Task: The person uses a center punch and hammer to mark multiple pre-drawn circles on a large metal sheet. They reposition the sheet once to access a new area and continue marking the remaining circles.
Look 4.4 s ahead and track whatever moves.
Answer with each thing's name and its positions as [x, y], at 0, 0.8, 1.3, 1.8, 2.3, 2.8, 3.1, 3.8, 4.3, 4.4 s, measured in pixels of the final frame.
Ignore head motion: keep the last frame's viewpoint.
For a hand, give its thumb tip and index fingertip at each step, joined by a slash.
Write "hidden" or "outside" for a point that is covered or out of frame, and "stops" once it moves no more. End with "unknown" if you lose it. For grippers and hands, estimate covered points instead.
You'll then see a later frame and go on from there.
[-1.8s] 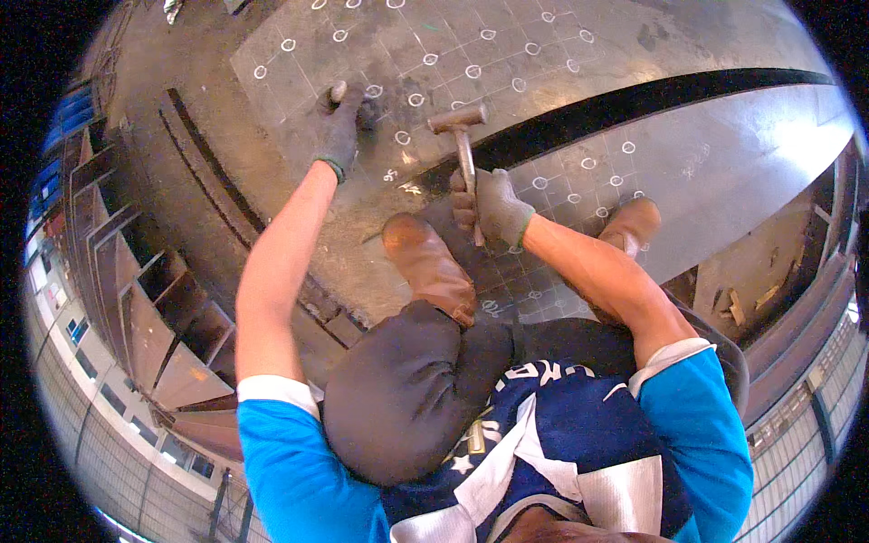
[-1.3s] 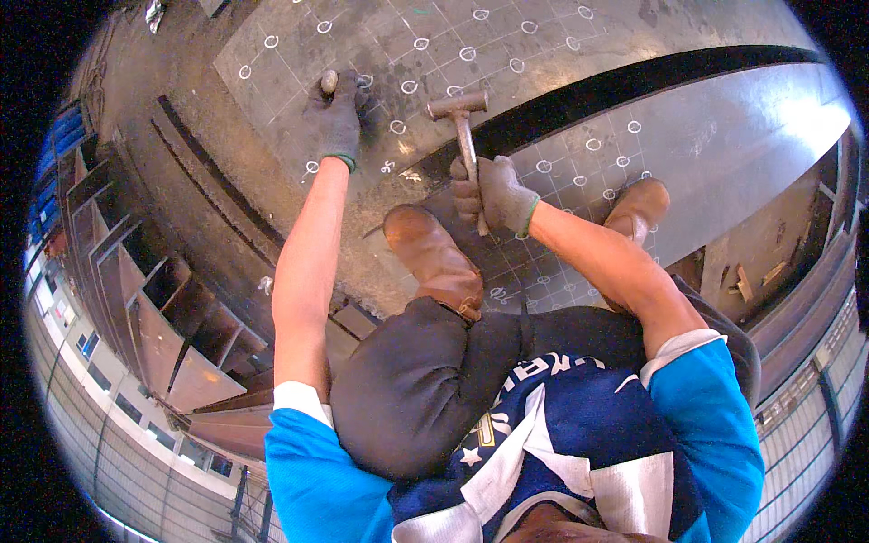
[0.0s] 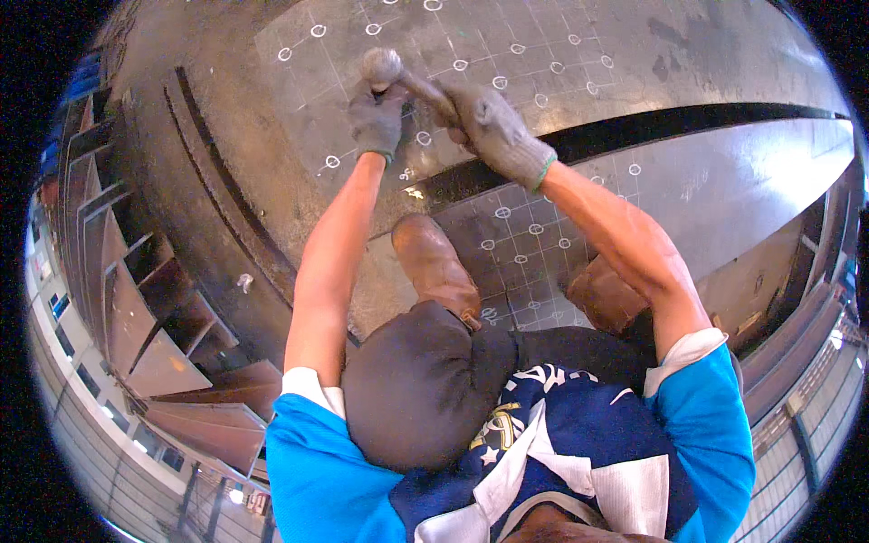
metal hammer: [411, 83] [504, 124] [503, 161] [500, 162] [497, 155] [610, 55] [506, 107] [522, 143] stops
steel center punch: [379, 87] [353, 90] [415, 86] [411, 83] [412, 83] [434, 86] [427, 88] [393, 125] stops
left hand: [401, 79]/[385, 72] [379, 83]/[373, 82] [432, 85]/[426, 78] [432, 85]/[423, 78] [435, 84]/[425, 79] [452, 92]/[432, 78] [446, 95]/[433, 87] [412, 125]/[402, 118] stops
right hand: [441, 111]/[440, 105] [510, 148]/[505, 167] [503, 186]/[496, 196] [502, 184]/[483, 193] [501, 176]/[488, 189] [510, 67]/[495, 92] [520, 122]/[519, 139] [524, 165]/[522, 177] stops

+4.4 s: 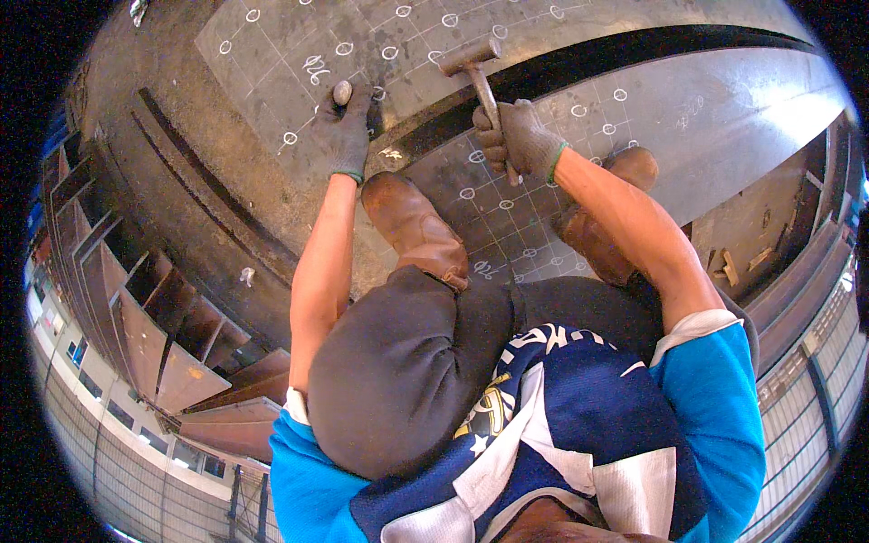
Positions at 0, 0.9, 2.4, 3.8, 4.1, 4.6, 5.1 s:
metal hammer: [482, 84] [419, 83] [589, 56] [524, 6] [523, 62] [523, 9] hidden
steel center punch: [342, 94] [371, 90] [393, 51] [356, 11] outside [362, 5] [365, 5]
left hand: [364, 87]/[354, 85] [391, 95]/[371, 84] [416, 54]/[403, 44] [385, 15]/[379, 13] outside [387, 5]/[379, 4] [385, 7]/[382, 5]
right hand: [490, 109]/[488, 125] [441, 98]/[441, 85] [606, 78]/[605, 103] [547, 31]/[549, 57] [540, 76]/[545, 101] [542, 31]/[547, 55] outside

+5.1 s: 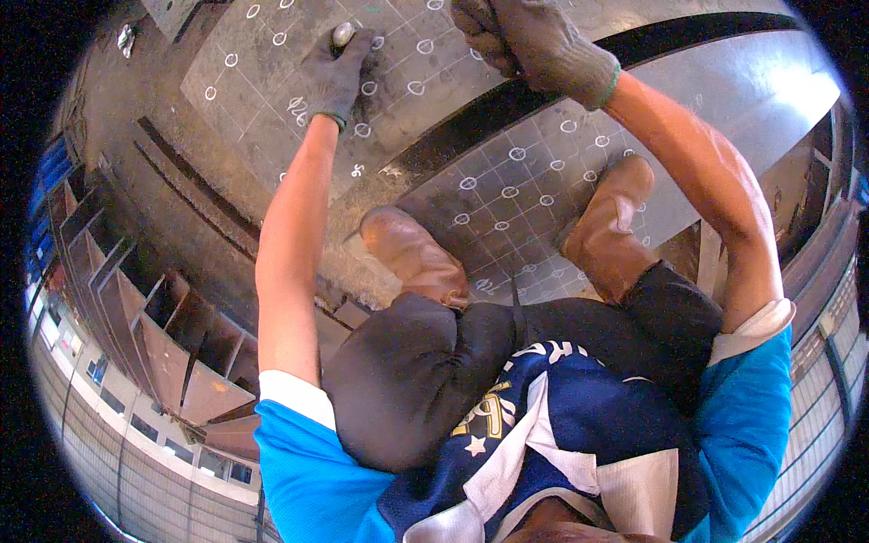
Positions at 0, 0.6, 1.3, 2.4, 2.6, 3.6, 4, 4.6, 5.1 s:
metal hammer: hidden hidden [470, 37] [559, 70] [554, 71] [515, 63] [501, 61] [578, 78] [579, 85]
steel center punch: [342, 35] [354, 27] [311, 25] [391, 25] [390, 25] [406, 25] [395, 18] [448, 28] [443, 24]
left hand: [363, 35]/[359, 32] [380, 28]/[365, 22] [340, 22]/[337, 23] [415, 29]/[407, 29] [413, 29]/[408, 29] [417, 41]/[399, 30] [410, 32]/[399, 27] [465, 38]/[457, 34] [461, 35]/[458, 31]
right hand: outside/[482, 27] outside/[415, 18] [482, 65]/[475, 86] [551, 81]/[534, 103] [548, 83]/[531, 105] [521, 38]/[504, 45] [516, 96]/[516, 110] [565, 108]/[554, 123] [574, 107]/[558, 126]

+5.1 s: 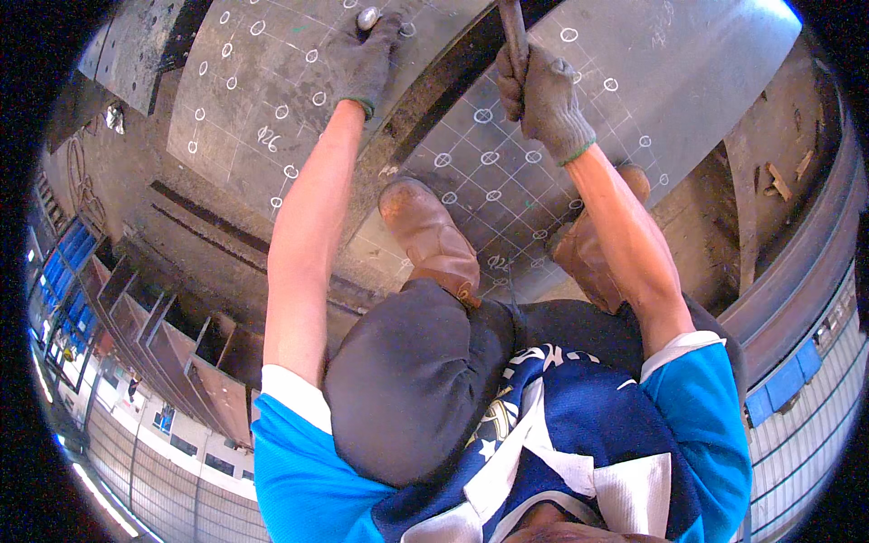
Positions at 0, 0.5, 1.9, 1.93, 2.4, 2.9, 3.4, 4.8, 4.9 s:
metal hammer: [512, 23] [493, 21] [428, 83] [426, 83] [429, 83] [428, 84] [425, 73] [461, 75] [468, 71]
steel center punch: [368, 19] [369, 19] [315, 0] [315, 0] outside outside outside outside outside
left hand: [389, 22]/[387, 19] [389, 23]/[382, 20] outside outside outside outside outside outside outside
right hand: [517, 47]/[508, 73] [502, 39]/[497, 72] [451, 107]/[448, 127] [450, 108]/[446, 128] [452, 106]/[442, 127] [452, 106]/[443, 127] [444, 92]/[442, 114] [479, 98]/[471, 124] [485, 94]/[476, 119]

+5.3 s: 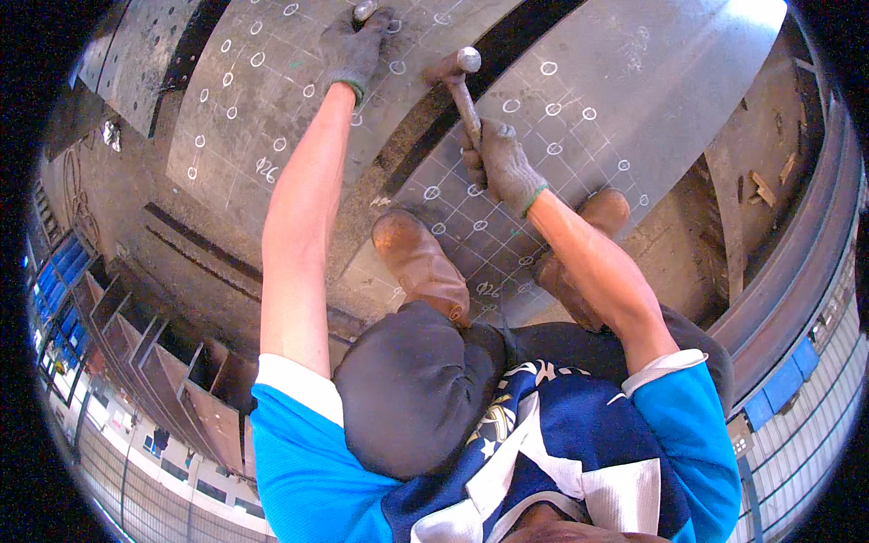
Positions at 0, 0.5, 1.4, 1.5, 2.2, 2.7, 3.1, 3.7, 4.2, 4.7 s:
metal hammer: [462, 96] [463, 91] [496, 87] [498, 90] [522, 66] [513, 42] [524, 44] [540, 48] [509, 42] [500, 33]
steel center punch: [363, 10] [363, 9] [328, 15] [335, 15] [414, 1] outside outside outside outside outside
left hand: [382, 15]/[374, 18] [380, 16]/[374, 15] [365, 9]/[358, 10] [365, 9]/[358, 10] [433, 8]/[425, 9] [435, 8]/[432, 9] outside outside outside outside
right hand: [478, 122]/[467, 145] [481, 113]/[467, 138] [513, 108]/[506, 129] [512, 114]/[505, 135] [529, 96]/[515, 113] [526, 70]/[515, 93] outside [547, 75]/[538, 94] [524, 72]/[513, 92] [515, 61]/[503, 83]

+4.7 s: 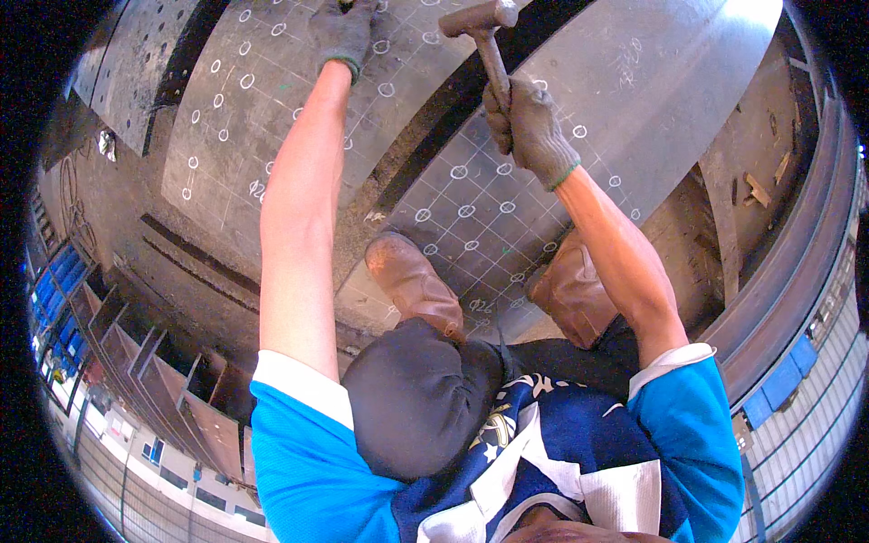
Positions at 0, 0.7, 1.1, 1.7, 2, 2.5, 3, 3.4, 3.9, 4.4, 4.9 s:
metal hammer: [490, 53] [507, 26] [517, 9] [554, 38] [544, 32] [527, 12] outside [501, 114] [563, 187] [585, 170] [587, 166]
steel center punch: [345, 3] outside outside outside outside outside outside [309, 49] [275, 122] [468, 165] [444, 110]
left hand: outside [374, 10]/[356, 4] outside/[336, 1] outside outside outside outside [299, 36]/[307, 40] [255, 112]/[268, 116] [482, 182]/[475, 164] [456, 128]/[439, 106]
right hand: [504, 82]/[493, 105] outside [523, 42]/[514, 65] [552, 68]/[543, 85] [537, 65]/[528, 81] [536, 12]/[516, 40] [512, 30]/[519, 38] [523, 137]/[522, 164] [600, 186]/[606, 185] [604, 183]/[610, 186] [610, 177]/[613, 178]

